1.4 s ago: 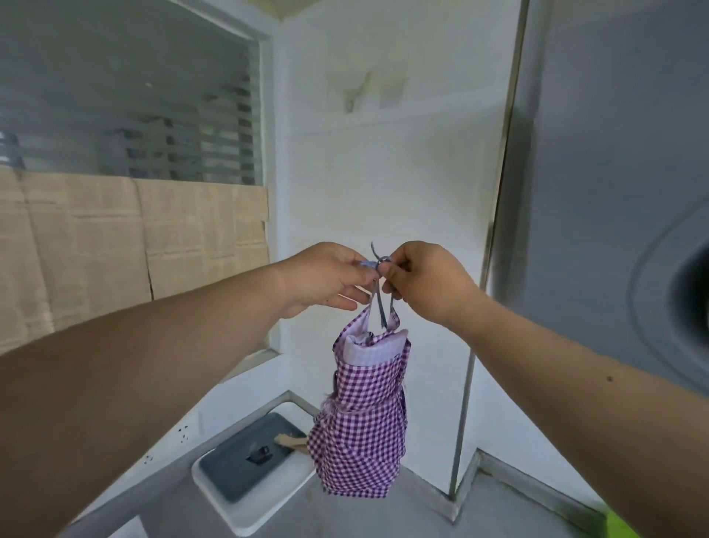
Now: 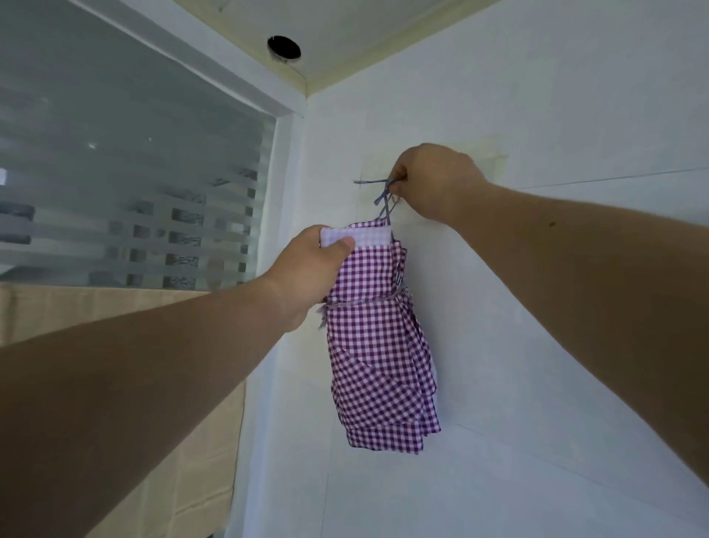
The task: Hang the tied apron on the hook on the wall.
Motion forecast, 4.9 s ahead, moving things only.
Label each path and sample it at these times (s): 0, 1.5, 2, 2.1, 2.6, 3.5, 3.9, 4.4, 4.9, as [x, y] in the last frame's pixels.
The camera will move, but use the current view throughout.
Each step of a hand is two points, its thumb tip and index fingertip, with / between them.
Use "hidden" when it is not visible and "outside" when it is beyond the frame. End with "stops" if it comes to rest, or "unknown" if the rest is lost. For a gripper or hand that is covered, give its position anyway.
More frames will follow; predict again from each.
purple checkered apron: [378, 336] [386, 362] [379, 365] [377, 362] [377, 368] [358, 360] [350, 350] [346, 355] [351, 358]
left hand: [347, 234]/[355, 241] [367, 285]/[373, 299] [367, 306]/[378, 321] [362, 300]/[373, 315] [357, 314]/[366, 324] [347, 369]/[351, 370] [340, 355]/[344, 355] [336, 358]/[341, 362] [340, 357]/[344, 371]
right hand: [395, 182]/[394, 190] [368, 273]/[376, 293] [379, 296]/[371, 307] [378, 288]/[374, 301] [377, 305]/[373, 318] [383, 207]/[384, 225] [396, 241]/[403, 246] [365, 237]/[376, 259] [354, 329]/[359, 327]

